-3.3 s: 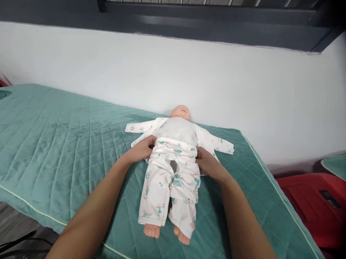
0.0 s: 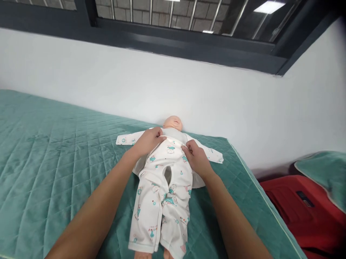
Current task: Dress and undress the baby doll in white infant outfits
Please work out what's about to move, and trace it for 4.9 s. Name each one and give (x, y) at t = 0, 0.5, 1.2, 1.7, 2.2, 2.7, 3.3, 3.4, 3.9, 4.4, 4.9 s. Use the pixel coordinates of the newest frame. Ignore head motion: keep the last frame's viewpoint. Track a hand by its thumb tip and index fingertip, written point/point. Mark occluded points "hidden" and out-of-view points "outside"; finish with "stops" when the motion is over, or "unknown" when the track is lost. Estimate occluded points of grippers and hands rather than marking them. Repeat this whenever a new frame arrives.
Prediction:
left hand: (165, 138)/(160, 140) (157, 142)/(153, 144) (146, 152)/(149, 152) (150, 149)/(153, 150) (154, 148)/(160, 146) (153, 151)/(158, 150) (163, 151)/(162, 152) (164, 149)/(163, 151) (165, 146)/(166, 147) (164, 144)/(165, 146) (159, 146)/(161, 147)
right hand: (183, 147)/(186, 151) (189, 144)/(191, 146) (189, 154)/(188, 154) (185, 159)/(183, 154) (186, 150)/(184, 150) (185, 158)/(182, 153) (185, 155)/(179, 151) (185, 155)/(179, 151) (182, 158)/(179, 154) (182, 156)/(178, 150) (186, 153)/(181, 151)

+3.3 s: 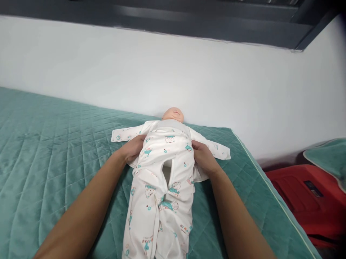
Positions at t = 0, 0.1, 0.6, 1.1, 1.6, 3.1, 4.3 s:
white printed baby pants: (164, 189) (164, 189) (166, 187) (166, 186) (167, 184) (167, 180) (166, 177)
left hand: (161, 145)/(161, 146) (162, 143)/(162, 145) (163, 139)/(165, 140) (163, 138)/(164, 139) (157, 140)/(160, 140) (162, 123)/(159, 125) (155, 125)/(157, 125)
right hand: (186, 149)/(180, 145) (186, 148)/(180, 145) (184, 152)/(179, 147) (183, 150)/(178, 143) (188, 147)/(182, 144) (177, 124)/(180, 131) (185, 130)/(184, 130)

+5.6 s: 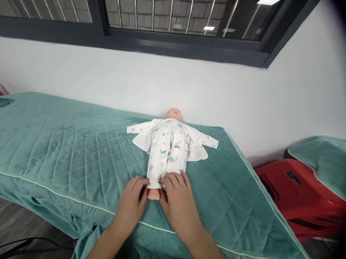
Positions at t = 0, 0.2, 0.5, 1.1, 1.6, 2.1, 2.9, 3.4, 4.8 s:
white printed baby pants: (168, 153) (168, 154) (168, 155) (169, 154) (169, 161) (170, 159) (173, 162) stops
left hand: (147, 187)/(151, 187) (141, 192)/(144, 191) (149, 197)/(155, 187) (166, 190)/(170, 191) (143, 176)/(147, 168) (161, 158)/(165, 151) (155, 160)/(162, 158) (141, 144)/(135, 139) (140, 132)/(139, 135)
right hand: (162, 189)/(158, 185) (160, 190)/(156, 189) (173, 197)/(168, 188) (185, 193)/(181, 193) (194, 192)/(186, 183) (184, 162)/(180, 159) (187, 168)/(185, 168) (208, 158)/(206, 153) (192, 133)/(189, 137)

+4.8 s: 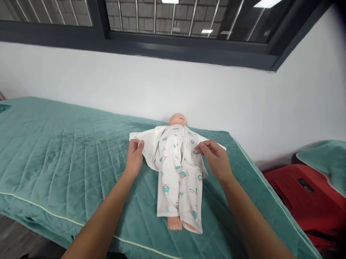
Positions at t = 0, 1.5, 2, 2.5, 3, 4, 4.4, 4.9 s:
left hand: (143, 140)/(142, 144) (178, 124)/(179, 126) (180, 123)/(181, 124) (181, 124)/(183, 126) (182, 125)/(182, 126) (178, 127)/(186, 125) (178, 126)/(183, 127) (177, 126)/(182, 128)
right hand: (201, 142)/(198, 146) (187, 129)/(185, 129) (186, 126)/(183, 125) (186, 125)/(183, 125) (180, 129)/(182, 127) (183, 128)/(184, 127) (186, 128)/(183, 130) (186, 128)/(182, 127)

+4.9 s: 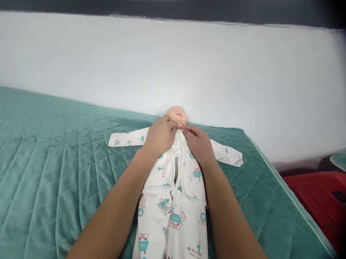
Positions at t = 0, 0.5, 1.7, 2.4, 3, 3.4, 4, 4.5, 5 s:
left hand: (173, 127)/(180, 129) (172, 132)/(178, 132) (173, 142)/(173, 146) (177, 144)/(179, 142) (179, 140)/(178, 142) (177, 141)/(177, 141) (181, 144)/(174, 142) (179, 143)/(177, 135) (172, 145)/(176, 140)
right hand: (185, 130)/(180, 127) (177, 146)/(187, 148) (179, 148)/(184, 147) (185, 141)/(184, 141) (180, 144)/(180, 143) (177, 145)/(180, 142) (173, 149)/(179, 143) (173, 151)/(176, 144) (173, 151)/(178, 141)

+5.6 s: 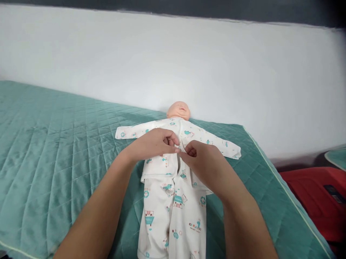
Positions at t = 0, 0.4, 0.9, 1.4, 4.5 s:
left hand: (179, 150)/(178, 149) (181, 151)/(178, 153) (180, 149)/(177, 150) (177, 150)/(180, 147) (152, 124)/(151, 125)
right hand: (182, 152)/(193, 161) (184, 146)/(191, 160) (182, 139)/(183, 156) (183, 138)/(183, 149) unknown

